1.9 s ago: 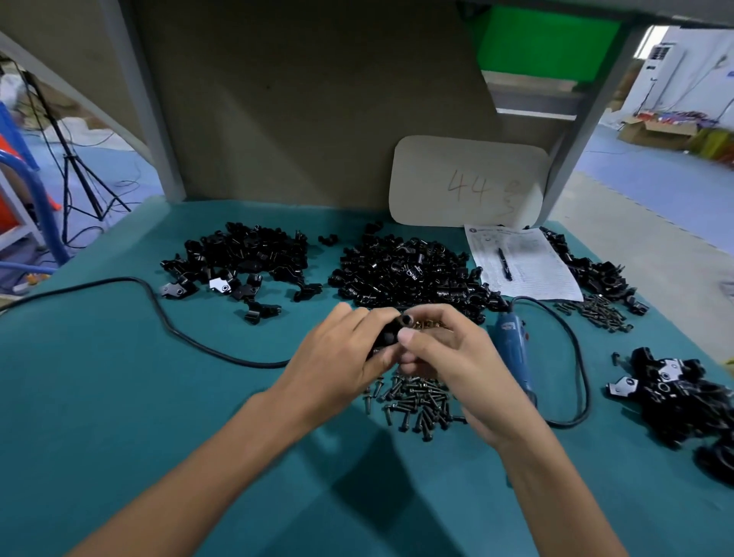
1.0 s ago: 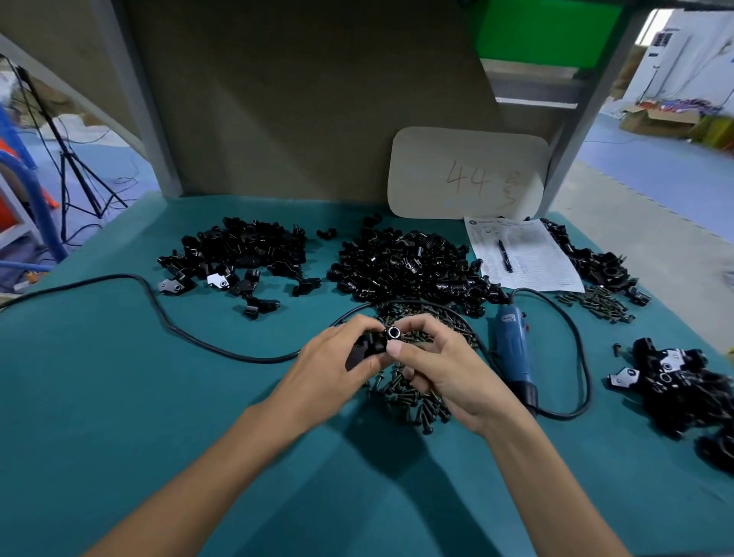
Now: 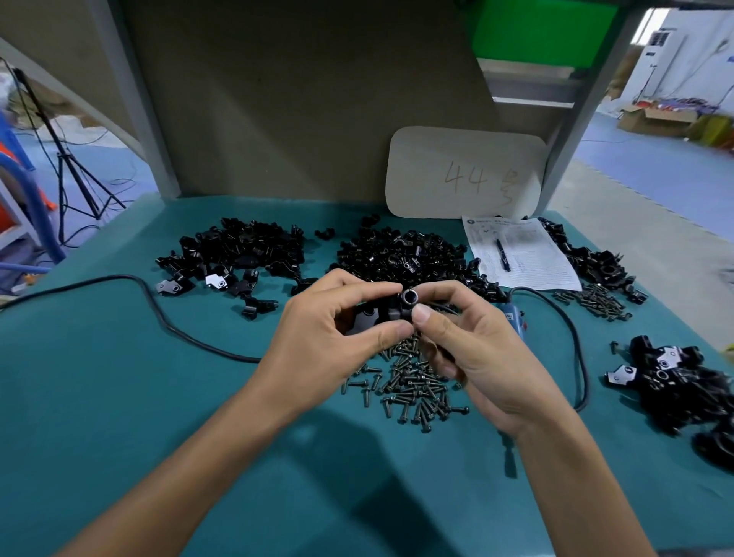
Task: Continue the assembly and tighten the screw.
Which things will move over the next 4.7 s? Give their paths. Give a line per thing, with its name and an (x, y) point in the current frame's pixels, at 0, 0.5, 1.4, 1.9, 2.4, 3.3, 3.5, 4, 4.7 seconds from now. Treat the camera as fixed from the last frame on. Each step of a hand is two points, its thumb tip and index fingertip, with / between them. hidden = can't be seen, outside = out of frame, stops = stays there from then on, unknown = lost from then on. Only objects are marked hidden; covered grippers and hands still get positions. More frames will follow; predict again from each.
black plastic clamp assembly: (381, 311) (385, 310) (381, 307) (382, 308) (385, 310) (387, 308) (387, 307) (391, 308) (398, 309)
left hand: (406, 327)/(400, 283) (412, 327)/(406, 284) (408, 319)/(403, 283) (408, 321)/(403, 284) (410, 324)/(405, 287) (411, 322)/(405, 284) (414, 322)/(409, 279) (415, 322)/(412, 280) (423, 322)/(420, 280)
right hand: (412, 310)/(408, 296) (422, 314)/(410, 298) (467, 303)/(455, 344) (451, 312)/(436, 297) (445, 311)/(431, 297) (430, 320)/(422, 301) (431, 317)/(420, 307) (437, 300)/(433, 327) (437, 296)/(441, 336)

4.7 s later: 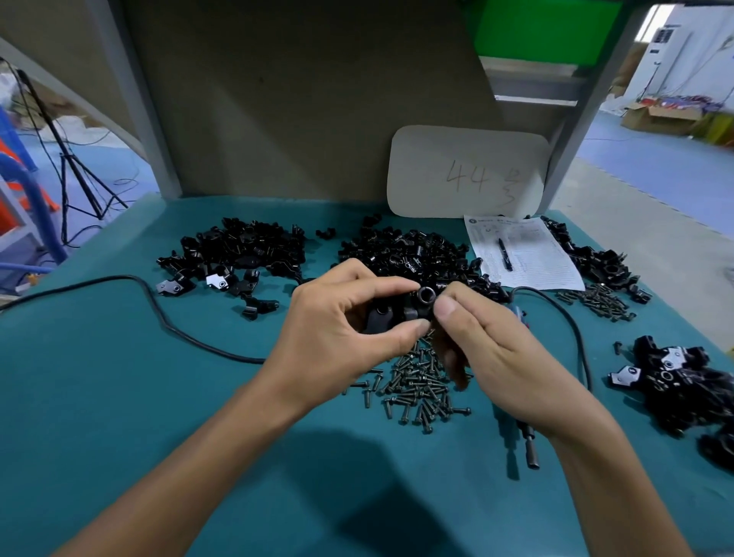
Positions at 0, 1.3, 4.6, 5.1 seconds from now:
black plastic clamp assembly: (398, 310) (378, 358) (377, 372) (383, 368)
blue corded electric screwdriver: (524, 428) (526, 358) (508, 354) (509, 339)
left hand: (423, 323)/(420, 280) (399, 367)/(395, 338) (399, 381)/(393, 348) (404, 376)/(394, 347)
right hand: (437, 296)/(441, 337) (551, 316)/(533, 335) (531, 317)/(520, 328) (505, 309)/(542, 328)

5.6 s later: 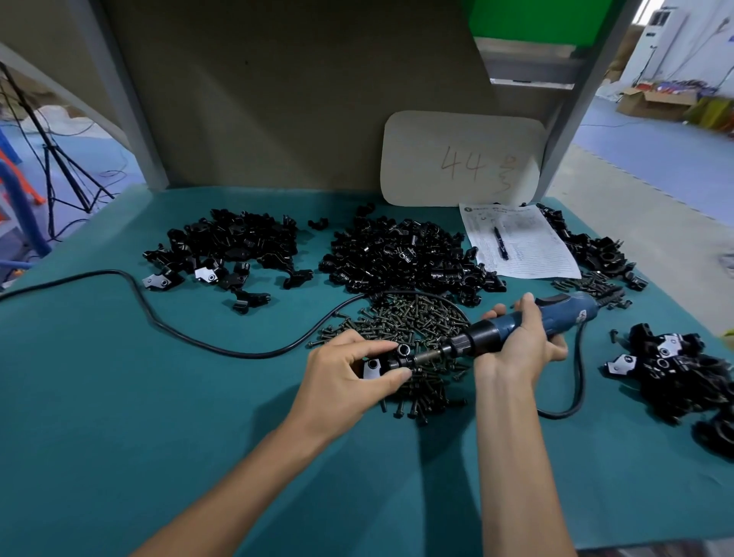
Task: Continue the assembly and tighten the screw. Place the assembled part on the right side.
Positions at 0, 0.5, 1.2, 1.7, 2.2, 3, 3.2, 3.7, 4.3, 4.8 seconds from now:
black plastic clamp assembly: (383, 363) (379, 361) (379, 359) (378, 360) (379, 360) (353, 385) (345, 377) (369, 364) (377, 347) (384, 345)
blue corded electric screwdriver: (510, 328) (510, 338) (510, 334) (508, 332) (508, 330) (534, 318) (526, 351) (524, 363) stops
left hand: (406, 370)/(397, 339) (402, 369)/(391, 337) (406, 367)/(395, 337) (405, 367)/(396, 337) (406, 368)/(396, 343) (360, 366)/(371, 379) (351, 338)/(360, 366) (408, 387)/(381, 341) (419, 353)/(401, 341) (431, 356)/(403, 326)
right hand: (519, 297)/(542, 322) (528, 302)/(527, 315) (531, 298)/(530, 309) (530, 297)/(529, 306) (533, 294)/(528, 303) (517, 288)/(547, 292) (506, 345)/(526, 337) (416, 342)/(413, 321) (424, 350)/(399, 332) (422, 334)/(404, 334)

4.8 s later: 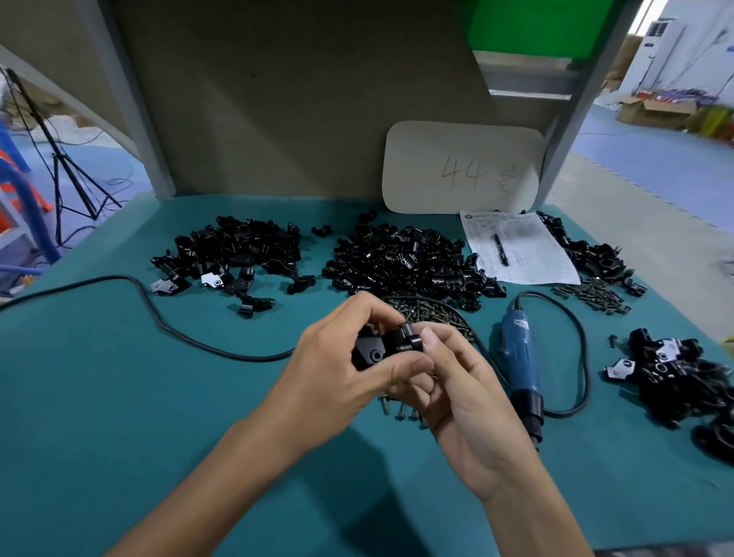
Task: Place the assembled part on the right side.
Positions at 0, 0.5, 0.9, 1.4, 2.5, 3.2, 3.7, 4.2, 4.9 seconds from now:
black plastic clamp assembly: (385, 346) (390, 344) (390, 337) (368, 329) (344, 334) (353, 331) (354, 334) (365, 339) (360, 350)
blue corded electric screwdriver: (522, 365) (522, 365) (522, 365) (522, 365) (522, 365) (522, 365) (522, 365) (522, 365) (540, 356)
left hand: (430, 356)/(404, 327) (432, 364)/(408, 330) (429, 350)/(410, 319) (411, 346)/(392, 317) (383, 345)/(364, 326) (393, 341)/(374, 321) (394, 344)/(376, 323) (402, 353)/(388, 331) (396, 363)/(377, 344)
right hand: (422, 334)/(405, 335) (427, 336)/(410, 332) (429, 335)/(418, 334) (416, 319)/(400, 321) (408, 327)/(406, 328) (407, 329)/(393, 317) (396, 329)/(388, 336) (402, 318)/(416, 359) (518, 344)/(522, 346)

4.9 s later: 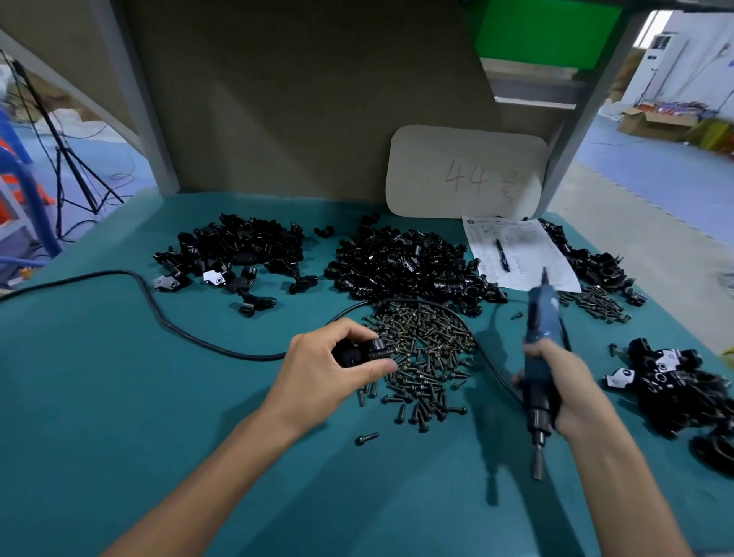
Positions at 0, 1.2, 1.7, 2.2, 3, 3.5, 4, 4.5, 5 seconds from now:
black plastic clamp assembly: (362, 351) (387, 382) (376, 369) (380, 374) (381, 373) (376, 379) (358, 379) (385, 346) (538, 386)
blue corded electric screwdriver: (541, 362) hidden hidden (531, 339) (527, 342) (539, 326) (553, 308) (495, 361) (499, 366)
left hand: (398, 365)/(380, 346) (413, 371)/(398, 376) (417, 382)/(394, 360) (415, 384)/(391, 363) (412, 385)/(392, 367) (402, 391)/(385, 377) (379, 366)/(368, 369) (410, 344)/(403, 333) (421, 430)/(394, 450)

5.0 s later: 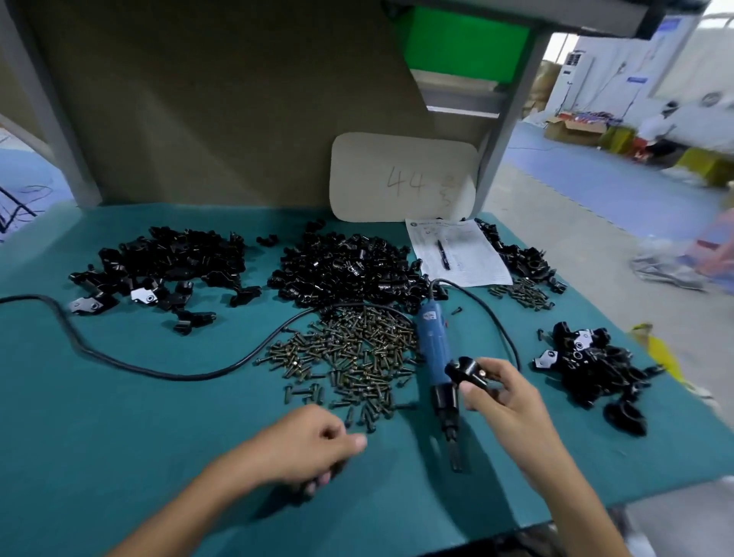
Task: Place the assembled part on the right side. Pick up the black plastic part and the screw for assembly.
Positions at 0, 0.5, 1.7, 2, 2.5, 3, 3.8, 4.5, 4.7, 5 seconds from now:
black plastic clamp assembly: (470, 374) (634, 389) hidden hidden hidden hidden hidden hidden hidden hidden
black plastic bracket: (244, 296) (244, 296) (244, 296) (244, 296) (244, 296) (237, 270) (281, 348) (333, 346) (337, 364) (306, 365)
black plastic clamp half: hidden hidden hidden hidden hidden (386, 289) (352, 348) (385, 354) (373, 361) (340, 365)
left hand: (365, 431)/(340, 455) (372, 401)/(357, 405) (326, 351)/(321, 364) (250, 313)/(247, 303) (232, 296)/(230, 268) (259, 281)/(245, 269) (292, 345)/(302, 312) (360, 360)/(364, 322) (360, 377)/(365, 338) (332, 370)/(331, 336)
right hand: (461, 385)/(467, 368) (613, 390)/(631, 382) (550, 392)/(589, 369) (399, 307)/(396, 296) (378, 284)/(379, 281) (386, 270)/(383, 283) (371, 333)/(346, 321) (381, 332)/(372, 308) (374, 332)/(362, 337) (343, 351)/(331, 338)

